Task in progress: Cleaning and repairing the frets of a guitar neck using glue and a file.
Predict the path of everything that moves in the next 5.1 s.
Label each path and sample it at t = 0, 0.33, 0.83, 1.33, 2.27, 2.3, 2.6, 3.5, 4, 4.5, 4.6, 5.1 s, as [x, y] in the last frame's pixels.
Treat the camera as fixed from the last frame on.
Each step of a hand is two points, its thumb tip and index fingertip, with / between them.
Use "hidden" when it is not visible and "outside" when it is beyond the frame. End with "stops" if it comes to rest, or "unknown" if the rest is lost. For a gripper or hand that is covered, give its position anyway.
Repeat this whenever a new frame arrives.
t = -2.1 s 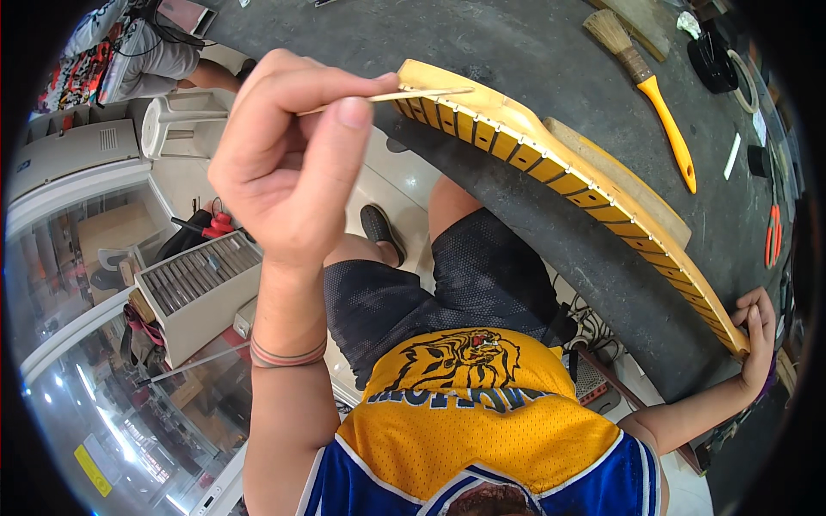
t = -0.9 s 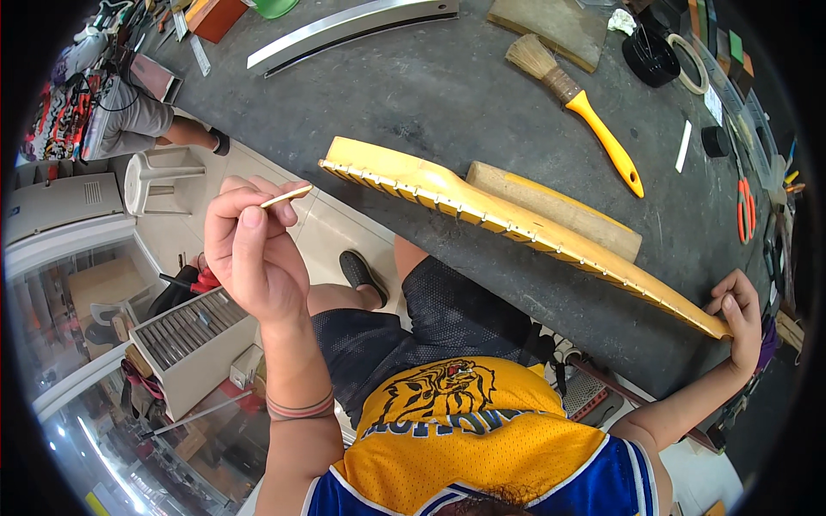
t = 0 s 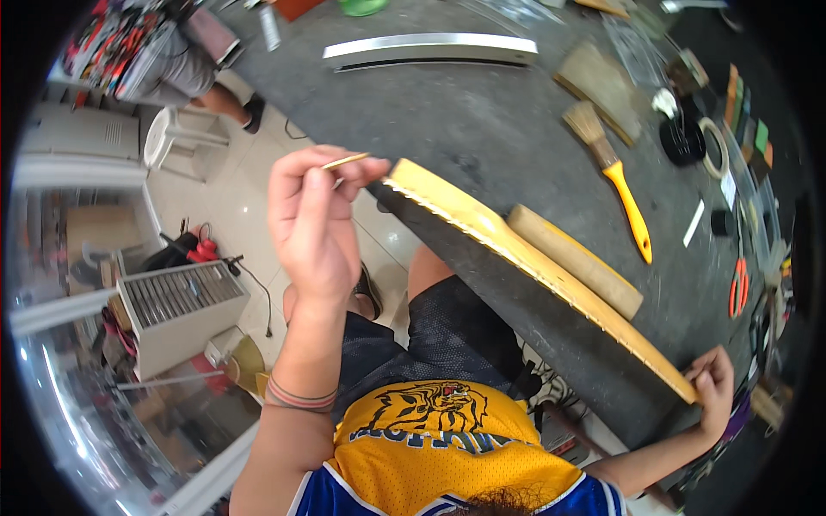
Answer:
yellow maple guitar neck: [549, 273] [551, 266] [572, 289] [622, 317] [602, 338] [607, 340] [613, 336] [571, 287] [555, 281] [559, 283] [574, 264] [546, 285]
wooden toothpick: [338, 163] [343, 165] [326, 156] [312, 149] [269, 130] [277, 126] [289, 121] [330, 153] [335, 168] [331, 171] [293, 147] outside
left hand: [309, 171]/[327, 157] [310, 176]/[332, 163] [294, 183]/[309, 166] [302, 164]/[319, 152] [249, 152]/[262, 142] [255, 148]/[269, 138] [268, 143]/[282, 135] [305, 170]/[316, 156] [307, 181]/[319, 164] [299, 184]/[310, 164] [264, 162]/[274, 143] outside
right hand: [704, 371]/[699, 363] [701, 370]/[701, 361] [736, 366]/[722, 366] [677, 379]/[722, 367] [669, 441]/[690, 387] [669, 447]/[690, 392] [676, 442]/[694, 394] [679, 418]/[690, 376] [675, 411]/[685, 380] [673, 407]/[685, 376] [671, 409]/[685, 378] [665, 415]/[678, 382]

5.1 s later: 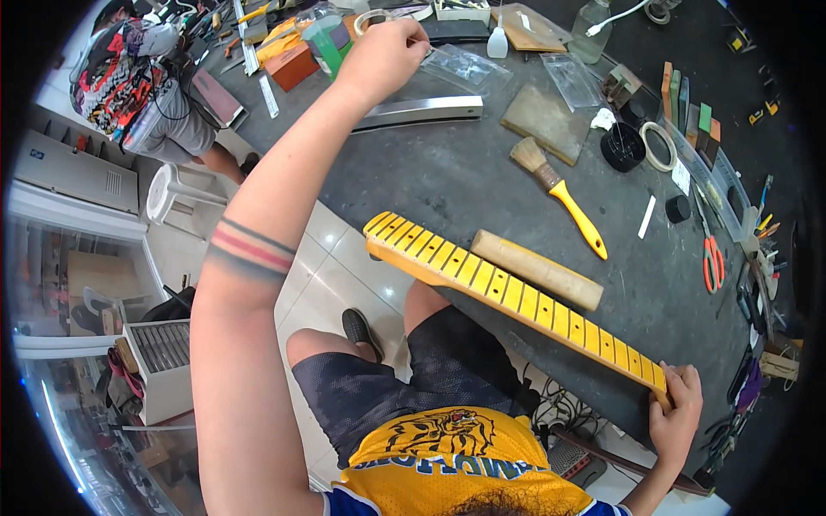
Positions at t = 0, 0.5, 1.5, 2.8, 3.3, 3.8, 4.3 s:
yellow maple guitar neck: [527, 304] [521, 312] [524, 309] [550, 282] [543, 281] stops
wooden toothpick: [431, 48] [438, 56] [441, 50] [410, 287] [424, 290] stops
left hand: [428, 39]/[420, 37] [426, 49]/[425, 46] [433, 46]/[426, 48] [395, 282]/[392, 277] [413, 288]/[405, 287] [406, 287]/[408, 286] [406, 287]/[409, 284]

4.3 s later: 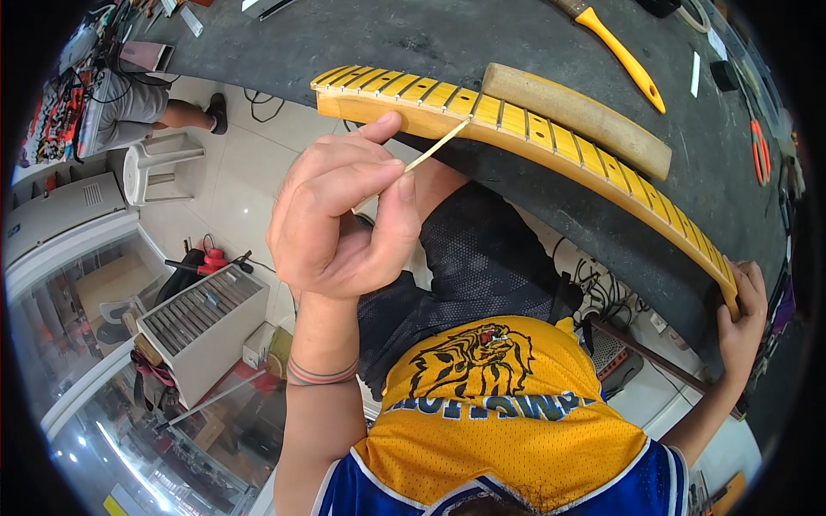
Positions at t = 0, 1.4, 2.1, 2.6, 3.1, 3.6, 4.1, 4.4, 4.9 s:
yellow maple guitar neck: [568, 152] [578, 151] [595, 149] [593, 149] [591, 147] [599, 151] [601, 149] [593, 152] [588, 150]
wooden toothpick: [423, 157] [414, 163] [366, 145] [367, 142] [367, 141] [354, 152] [284, 147] [287, 147] [404, 161]
left hand: [391, 162]/[391, 155] [390, 167]/[381, 163] [350, 150]/[338, 151] [351, 149]/[340, 150] [355, 150]/[336, 151] [345, 157]/[325, 162] [281, 150]/[269, 156] [281, 152]/[268, 158] [386, 172]/[371, 172]

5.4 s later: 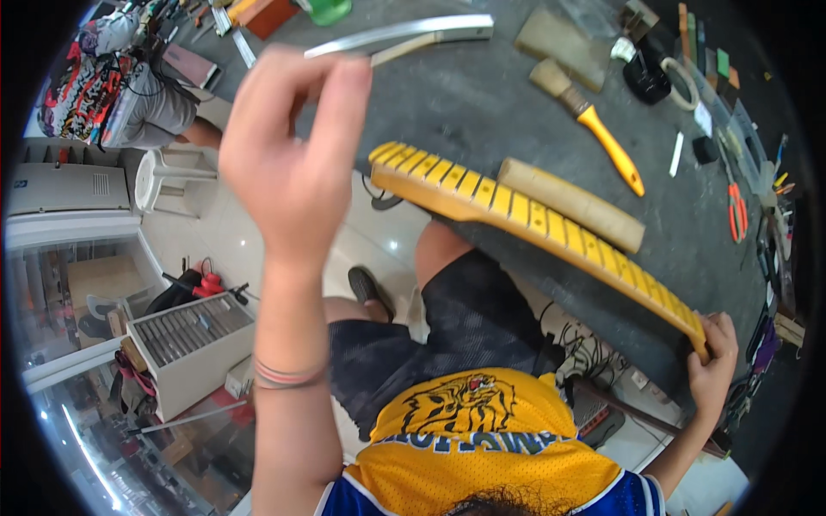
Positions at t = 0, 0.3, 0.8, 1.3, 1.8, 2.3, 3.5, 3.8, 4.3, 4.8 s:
yellow maple guitar neck: [558, 235] [546, 241] [542, 246] [540, 248] [540, 250] [540, 251] [543, 245] [553, 237] [563, 231] [562, 232]
wooden toothpick: [387, 54] outside outside outside outside outside outside [343, 112] [409, 218] [417, 214]
left hand: [357, 67]/[348, 62] outside outside outside outside outside outside [323, 119]/[331, 103] [390, 223]/[389, 220] [399, 219]/[401, 216]

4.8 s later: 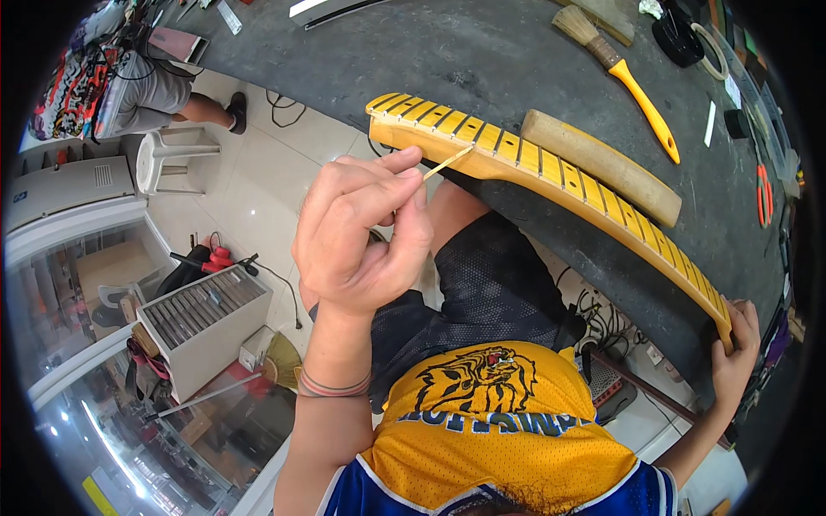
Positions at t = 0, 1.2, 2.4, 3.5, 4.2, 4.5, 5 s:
wooden toothpick: [434, 170] [431, 169] [456, 178] [394, 154] [393, 147] [338, 148] outside
left hand: [413, 177]/[415, 173] [409, 176]/[412, 171] [431, 183]/[439, 180] [376, 167]/[373, 165] [377, 161]/[372, 158] [323, 159]/[318, 147] outside

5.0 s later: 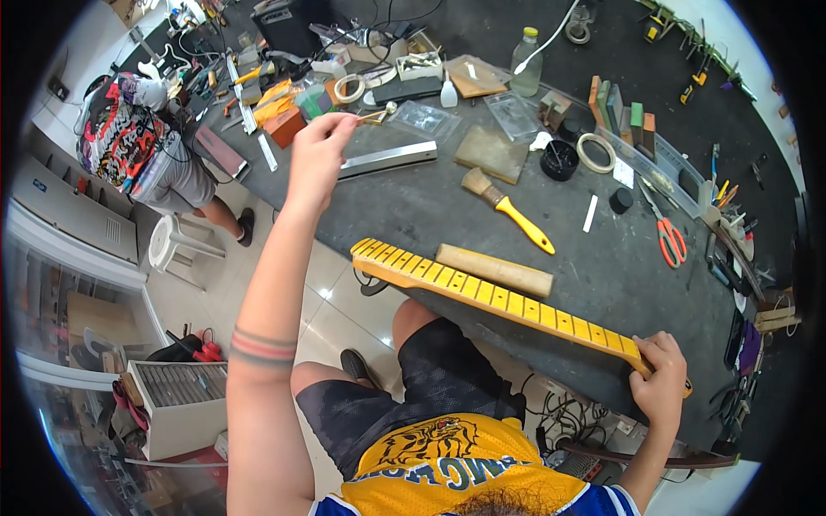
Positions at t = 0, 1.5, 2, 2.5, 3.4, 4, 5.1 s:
yellow maple guitar neck: [503, 302] [417, 348] [212, 425] [186, 423] [280, 418] [214, 377] [269, 355]
left hand: [351, 118]/[357, 119] [465, 420]/[459, 360] [289, 435]/[256, 416] [260, 484]/[238, 455] [316, 490]/[294, 453] [199, 436]/[183, 430] [171, 407]/[160, 394]
right hand: [642, 369]/[642, 340] [571, 389]/[569, 364] [317, 440]/[300, 411] [133, 361]/[135, 320] [187, 228]/[187, 205] [289, 213]/[299, 210] [413, 300]/[392, 264]

